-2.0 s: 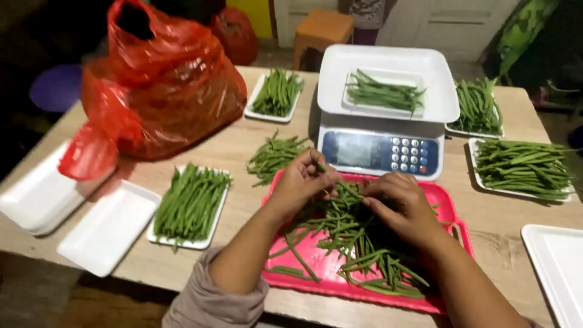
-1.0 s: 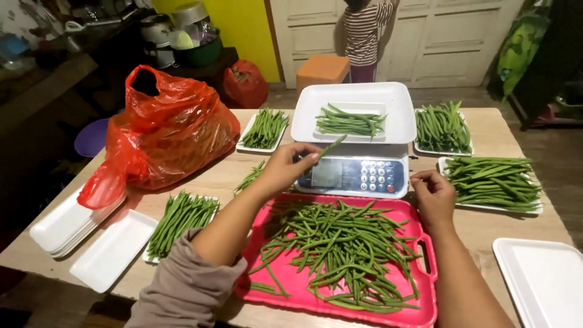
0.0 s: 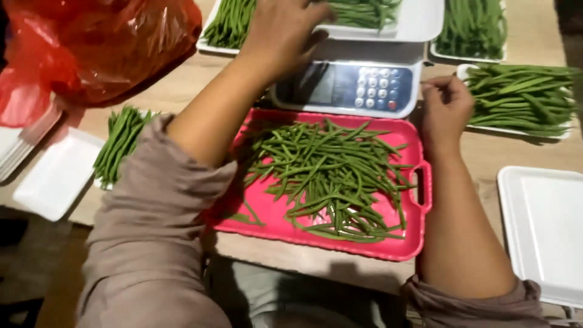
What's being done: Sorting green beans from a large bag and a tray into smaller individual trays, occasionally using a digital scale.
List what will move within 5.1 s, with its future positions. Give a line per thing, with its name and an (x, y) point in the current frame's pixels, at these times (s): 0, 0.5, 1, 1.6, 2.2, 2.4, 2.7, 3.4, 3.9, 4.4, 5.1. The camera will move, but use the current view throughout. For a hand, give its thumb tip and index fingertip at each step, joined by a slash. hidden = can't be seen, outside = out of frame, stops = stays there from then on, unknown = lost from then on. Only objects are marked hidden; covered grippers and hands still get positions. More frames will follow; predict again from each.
large red plastic bag of beans: (96, 46) (96, 46) (96, 46) (113, 24) (71, 31) (67, 30) (82, 32) (62, 17) (73, 18) (86, 21) (73, 16)
left hand: (321, 35)/(329, 18) (264, 145)/(251, 137) (73, 72)/(69, 54) (60, 11)/outside (172, 93)/(174, 58) (167, 92)/(175, 73) (51, 25)/(63, 18) outside (110, 11)/outside (130, 30)/(93, 7) (121, 15)/outside
right hand: (429, 88)/(428, 86) (436, 88)/(433, 85) (429, 92)/(429, 90) (365, 41)/(361, 24) (208, 9)/outside (169, 58)/(155, 47) (169, 54)/(136, 18) (169, 33)/(146, 13) (171, 26)/(157, 22) (166, 26)/(154, 22) (170, 34)/(161, 33)

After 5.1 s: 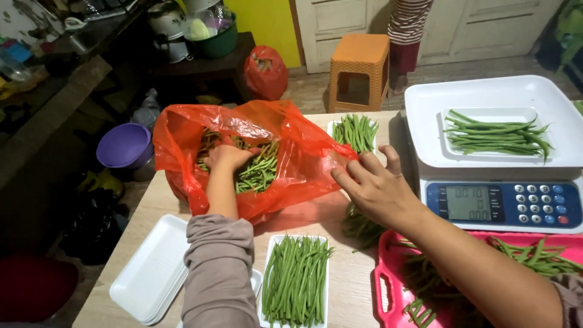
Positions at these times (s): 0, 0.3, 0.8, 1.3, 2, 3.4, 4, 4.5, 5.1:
large red plastic bag of beans: (251, 162) (251, 162) (250, 158) (240, 164) (239, 168) (257, 189) (257, 189) (257, 189) (241, 167)
handful of green beans: hidden hidden (223, 129) (242, 144) (197, 107) (478, 172) (528, 264) (503, 269) (503, 269)
left hand: (260, 148)/(225, 133) (259, 149)/(231, 135) (233, 141)/(211, 122) (257, 155)/(229, 135) (202, 137)/(185, 105) (519, 242)/(479, 187) outside/(502, 250) (414, 224)/(392, 205) (205, 161)/(177, 154)
right hand: (352, 176)/(341, 175) (351, 178)/(340, 178) (355, 168)/(343, 161) (353, 172)/(339, 168) (353, 168)/(339, 147) outside outside outside outside

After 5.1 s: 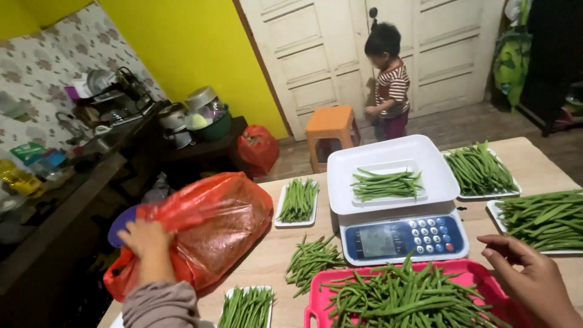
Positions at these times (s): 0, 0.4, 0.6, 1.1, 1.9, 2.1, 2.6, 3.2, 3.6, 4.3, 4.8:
left hand: (176, 230)/(154, 227) (176, 213)/(159, 206) (203, 215)/(188, 199) (199, 245)/(188, 241) (321, 253)/(332, 255) (325, 262)/(343, 264) (372, 301)/(370, 291) (371, 298)/(370, 291) (373, 298)/(370, 295) (375, 304)/(367, 300) (365, 295)/(361, 288)
right hand: (488, 253)/(481, 243) (475, 254)/(468, 244) (469, 254)/(462, 247) (444, 256)/(434, 250) (436, 269)/(428, 265) (427, 272)/(420, 268) (420, 273)/(416, 267) (422, 274)/(422, 270) (421, 273)/(422, 272) (423, 273)/(424, 273) (424, 268)/(425, 268)

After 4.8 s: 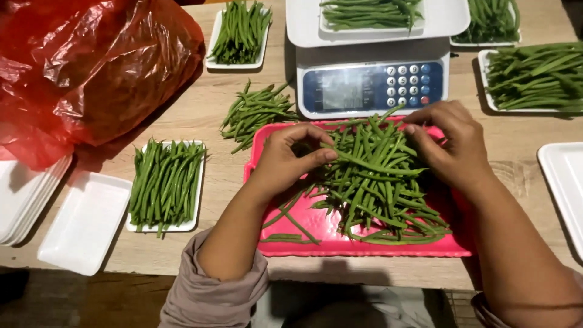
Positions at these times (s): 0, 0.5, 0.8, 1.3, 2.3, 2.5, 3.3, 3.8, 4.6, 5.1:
long green bean: (375, 168) (364, 160) (361, 144) (364, 121) outside outside outside outside hidden hidden
left hand: (335, 154)/(330, 146) (330, 145)/(323, 138) (322, 135)/(313, 130) (315, 128)/(312, 120) (286, 116)/(289, 111) (285, 117)/(290, 113) (294, 123)/(298, 121) (298, 124)/(301, 123) (325, 149)/(327, 130) (380, 221)/(379, 151)
right hand: (408, 126)/(409, 126) (403, 149)/(400, 149) (398, 159)/(399, 149) (411, 136)/(411, 125) outside outside outside outside (412, 111)/(405, 97) (387, 156)/(363, 128)

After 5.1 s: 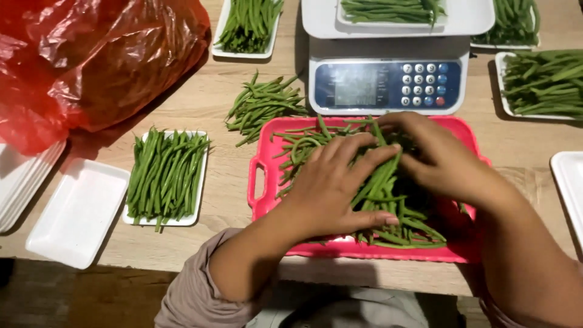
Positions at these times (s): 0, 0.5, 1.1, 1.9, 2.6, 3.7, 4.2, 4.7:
curved green bean: hidden hidden hidden (318, 119) (335, 133) outside hidden hidden
left hand: (394, 221)/(396, 149) (319, 168)/(338, 141) (324, 151)/(332, 135) (320, 128)/(324, 108) (339, 141)/(337, 121) (331, 134)/(325, 109) (315, 124)/(311, 105) (298, 128)/(303, 107)
right hand: (400, 154)/(376, 124) (445, 140)/(421, 134) (436, 121)/(419, 119) (409, 132)/(405, 134) (374, 171)/(371, 157) outside unknown

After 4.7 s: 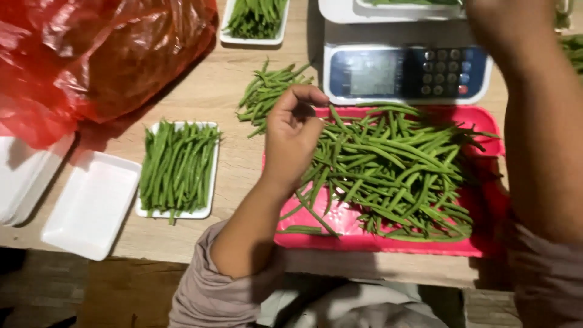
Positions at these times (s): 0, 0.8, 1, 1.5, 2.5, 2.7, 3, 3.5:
left hand: (319, 119)/(326, 96) (341, 147)/(338, 129) (343, 143)/(344, 134) (362, 147)/(365, 131) (372, 139)/(361, 133) (366, 131)/(361, 129) (362, 132)/(361, 100) (361, 125)/(362, 119)
right hand: (487, 17)/(479, 15) (425, 149)/(424, 133) (438, 121)/(430, 117) (409, 117)/(412, 96) (404, 145)/(393, 136) (408, 146)/(394, 130) (415, 127)/(407, 116) (411, 129)/(410, 110)

